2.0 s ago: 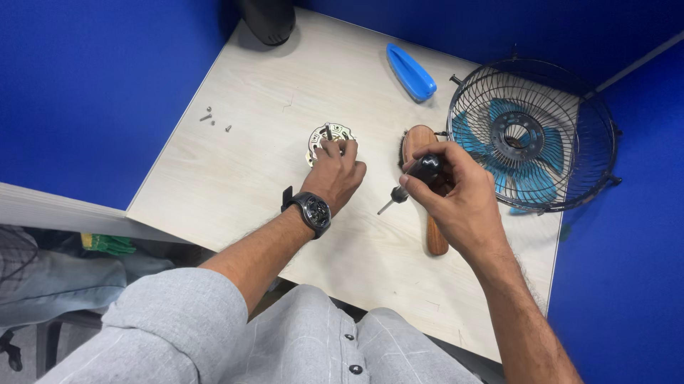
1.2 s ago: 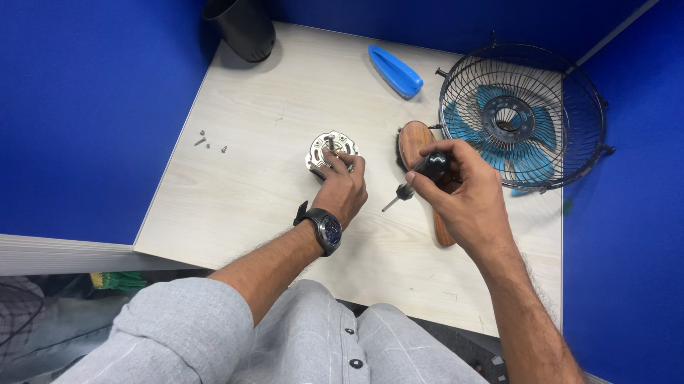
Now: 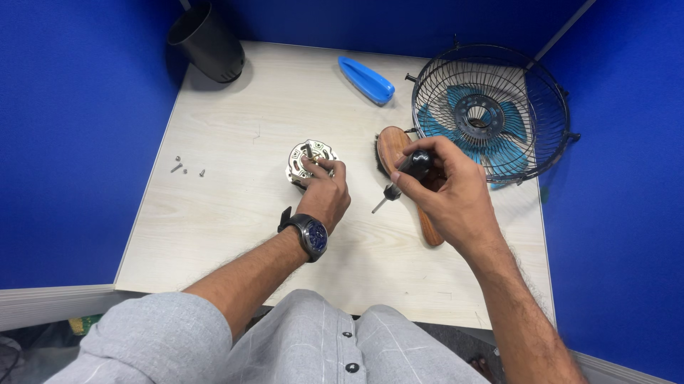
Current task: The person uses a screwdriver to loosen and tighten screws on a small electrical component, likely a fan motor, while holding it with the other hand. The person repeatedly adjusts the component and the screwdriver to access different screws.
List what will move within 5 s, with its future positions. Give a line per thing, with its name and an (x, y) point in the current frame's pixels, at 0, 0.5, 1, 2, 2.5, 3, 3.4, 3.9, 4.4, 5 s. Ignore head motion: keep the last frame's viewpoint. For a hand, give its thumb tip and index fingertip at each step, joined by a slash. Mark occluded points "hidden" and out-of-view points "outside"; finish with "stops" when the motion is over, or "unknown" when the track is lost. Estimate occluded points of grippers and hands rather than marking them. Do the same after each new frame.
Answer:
metal fan motor: (311, 163) (312, 161) (307, 160) (302, 159) (301, 161) (301, 158) (300, 157) (302, 156) (306, 153) (286, 148)
black-handled screwdriver: (403, 181) (405, 184) (415, 182) (423, 182) (423, 184) (427, 185) (430, 187) (430, 187) (430, 190) (438, 192)
left hand: (318, 190)/(321, 171) (323, 190)/(321, 180) (330, 189)/(330, 168) (327, 183)/(323, 185) (332, 188)/(332, 181) (333, 190)/(335, 171) (335, 184)/(335, 167) (330, 187)/(334, 164) (330, 182)/(331, 164) (319, 172)/(318, 162)
right hand: (397, 176)/(405, 157) (399, 178)/(408, 161) (408, 175)/(419, 159) (416, 179)/(427, 161) (416, 180)/(427, 163) (419, 180)/(430, 162) (422, 181)/(433, 163) (424, 183)/(435, 165) (424, 186)/(434, 170) (431, 188)/(442, 170)

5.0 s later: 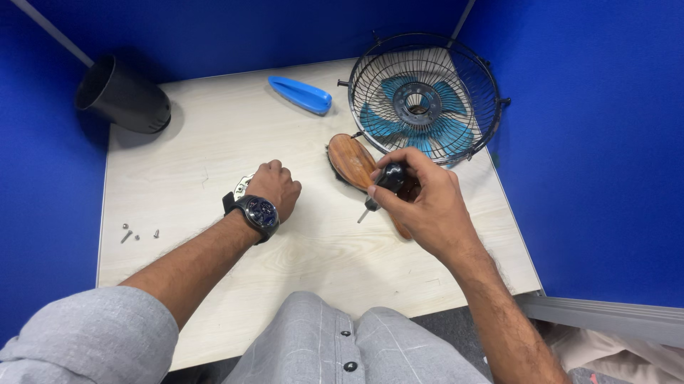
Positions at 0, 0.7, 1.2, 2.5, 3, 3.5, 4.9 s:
metal fan motor: (246, 188) (236, 187) (241, 189) (260, 207) (271, 219) (285, 218) (312, 196)
black-handled screwdriver: (382, 192) (387, 190) (384, 189) (387, 191) (365, 210) (304, 214) (350, 238)
left hand: (283, 202)/(281, 193) (278, 201)/(278, 193) (278, 204)/(275, 196) (240, 230)/(250, 194) (284, 200)/(265, 217) (289, 194)/(292, 226) (280, 199)/(291, 206)
right hand: (374, 190)/(380, 171) (377, 188)/(385, 169) (377, 186)/(384, 167) (388, 134)/(387, 144) (323, 185)/(335, 178) (269, 242)/(296, 193) (325, 191)/(326, 202)

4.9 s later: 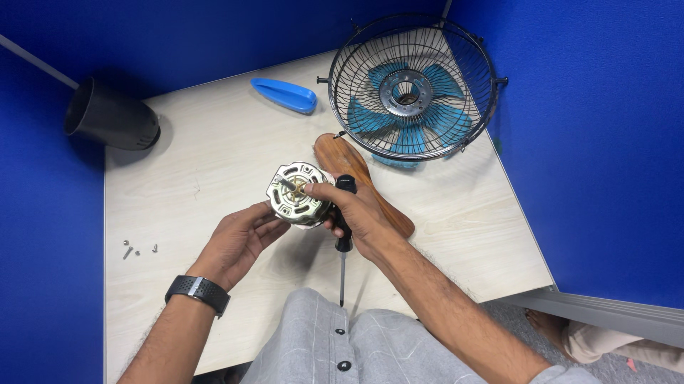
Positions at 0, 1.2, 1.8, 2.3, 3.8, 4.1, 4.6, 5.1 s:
metal fan motor: (300, 194) (299, 190) (297, 191) (294, 194) (250, 194) (249, 194) (256, 201) (254, 203)
black-handled screwdriver: (344, 235) (342, 233) (341, 234) (339, 235) (361, 202) (354, 193) (351, 172) (344, 164)
left hand: (267, 202)/(283, 205) (264, 199)/(280, 201) (264, 198)/(276, 198) (262, 202)/(274, 203) (225, 196)/(222, 187) (229, 193)/(221, 186) (244, 200)/(233, 191) (246, 205)/(235, 191)
right hand: (310, 190)/(316, 198) (310, 183)/(314, 200) (308, 183)/(312, 202) (307, 188)/(312, 201) (349, 146)/(359, 156) (362, 135)/(364, 161) (395, 130)/(387, 159) (386, 166)/(376, 164)

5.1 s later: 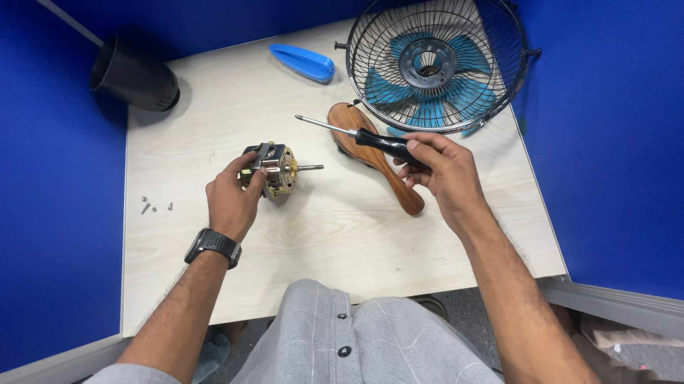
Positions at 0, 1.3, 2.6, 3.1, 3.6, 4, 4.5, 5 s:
black-handled screwdriver: (369, 138) (341, 174) (348, 173) (346, 172) (343, 168) (344, 171) (342, 176) (343, 176)
right hand: (413, 144)/(402, 140) (375, 186)/(369, 167) (389, 193)/(393, 167) (400, 157)/(391, 174) (379, 160)/(381, 155) (382, 168)/(381, 167) (392, 162)/(383, 186) (396, 160)/(387, 182)

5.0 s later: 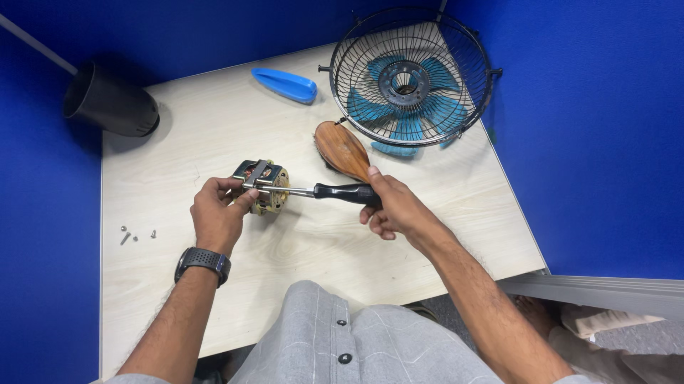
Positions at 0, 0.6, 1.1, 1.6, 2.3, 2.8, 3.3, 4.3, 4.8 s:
left hand: (253, 193)/(240, 186) (255, 194)/(241, 186) (254, 194)/(241, 186) (255, 194)/(241, 185) (258, 193)/(243, 185) (257, 192)/(243, 185) (255, 192)/(243, 187) (263, 209)/(250, 208) (247, 201)/(249, 208)
right hand: (375, 172)/(367, 194) (375, 176)/(360, 192) (362, 174)/(362, 176) (364, 198)/(368, 179) (360, 177)/(364, 173) (364, 197)/(368, 180) (364, 184)/(361, 194) (368, 186)/(366, 183) (368, 185)/(368, 184)

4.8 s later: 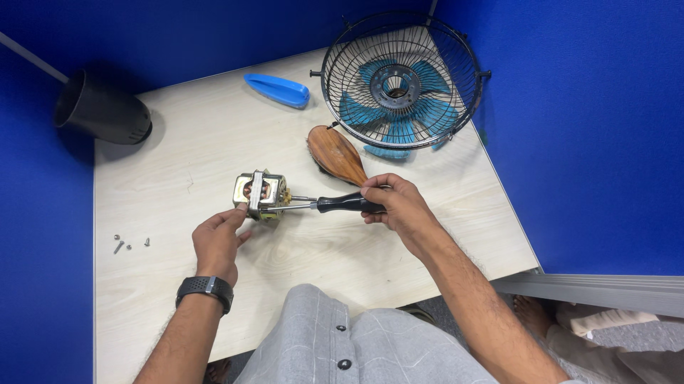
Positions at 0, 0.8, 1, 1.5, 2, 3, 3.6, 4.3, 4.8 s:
black-handled screwdriver: (328, 204) (329, 209) (328, 211) (327, 209) (326, 202) (324, 213) (328, 238) (394, 219) (344, 219)
right hand: (364, 190)/(364, 189) (364, 191)/(362, 201) (362, 193)/(360, 208) (371, 184)/(367, 203) (358, 182)/(356, 186) (357, 200)/(360, 203) (362, 192)/(352, 194) (342, 175)/(353, 165) (290, 235)/(266, 222)

